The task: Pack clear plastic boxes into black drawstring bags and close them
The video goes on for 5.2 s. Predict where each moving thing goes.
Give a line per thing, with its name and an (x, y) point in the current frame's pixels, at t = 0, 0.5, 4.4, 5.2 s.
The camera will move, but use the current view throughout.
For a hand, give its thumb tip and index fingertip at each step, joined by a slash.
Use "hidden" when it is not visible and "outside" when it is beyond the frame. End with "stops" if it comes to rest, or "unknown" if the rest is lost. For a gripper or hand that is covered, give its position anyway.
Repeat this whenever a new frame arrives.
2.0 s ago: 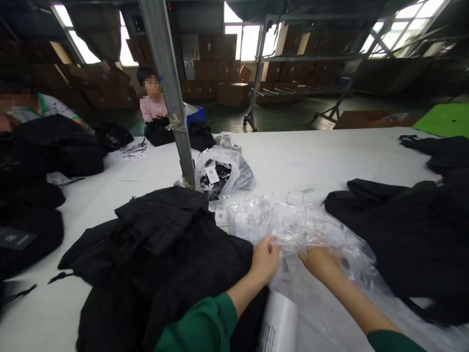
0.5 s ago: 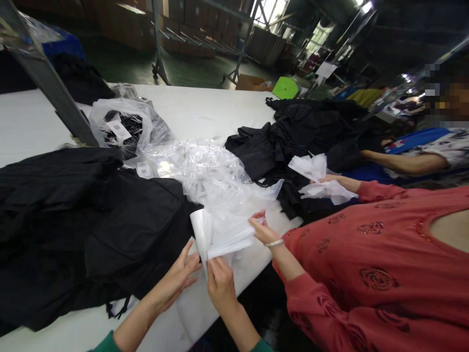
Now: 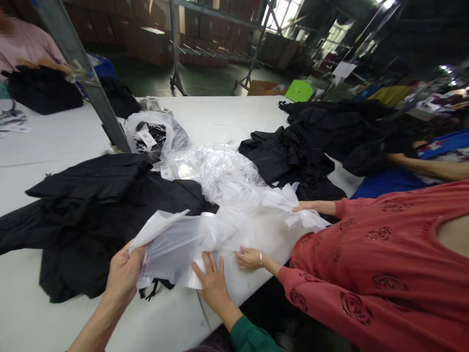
white roll of plastic bags: (204, 249) (236, 229) (213, 220) (215, 216)
thin white plastic bag: (169, 244) hidden (188, 238) (224, 229)
right hand: (201, 285)/(193, 263) (240, 259)/(245, 241) (187, 251)/(184, 252) (233, 164)/(235, 164)

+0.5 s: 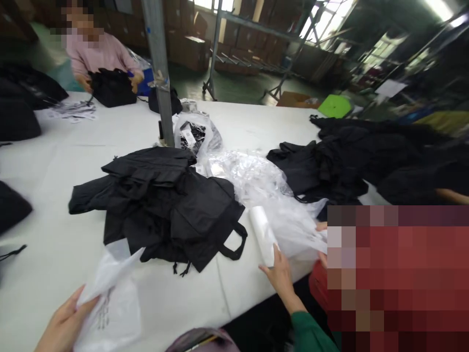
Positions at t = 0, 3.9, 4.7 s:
white roll of plastic bags: (263, 235) (251, 221) (246, 218)
thin white plastic bag: hidden (229, 232) (254, 232)
right hand: (268, 264)/(274, 248) (229, 243)/(227, 242) (272, 173)/(273, 173)

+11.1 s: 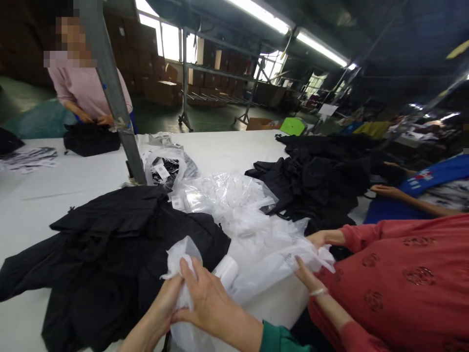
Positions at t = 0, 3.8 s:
white roll of plastic bags: (225, 273) (216, 166)
right hand: (176, 323)/(183, 259) (212, 158)/(216, 161)

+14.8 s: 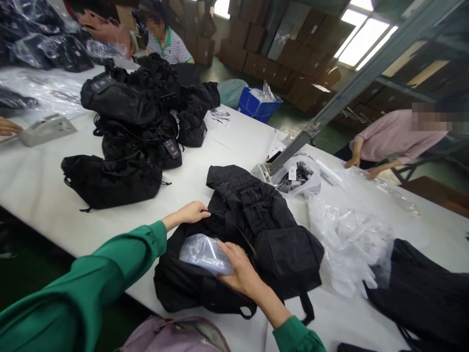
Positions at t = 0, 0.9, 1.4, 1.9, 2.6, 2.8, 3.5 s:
black drawstring bag: (202, 279) (207, 289) (206, 284) (205, 279) (207, 281) (205, 289) (208, 285)
clear plastic box: (205, 254) hidden hidden (194, 263) (204, 273) (204, 280) (206, 276)
left hand: (210, 215)/(201, 219) (239, 236)/(238, 242) (194, 281)/(205, 246) (195, 288)/(194, 293) (194, 290)/(198, 311) (193, 305)/(194, 298) (200, 296)/(198, 314)

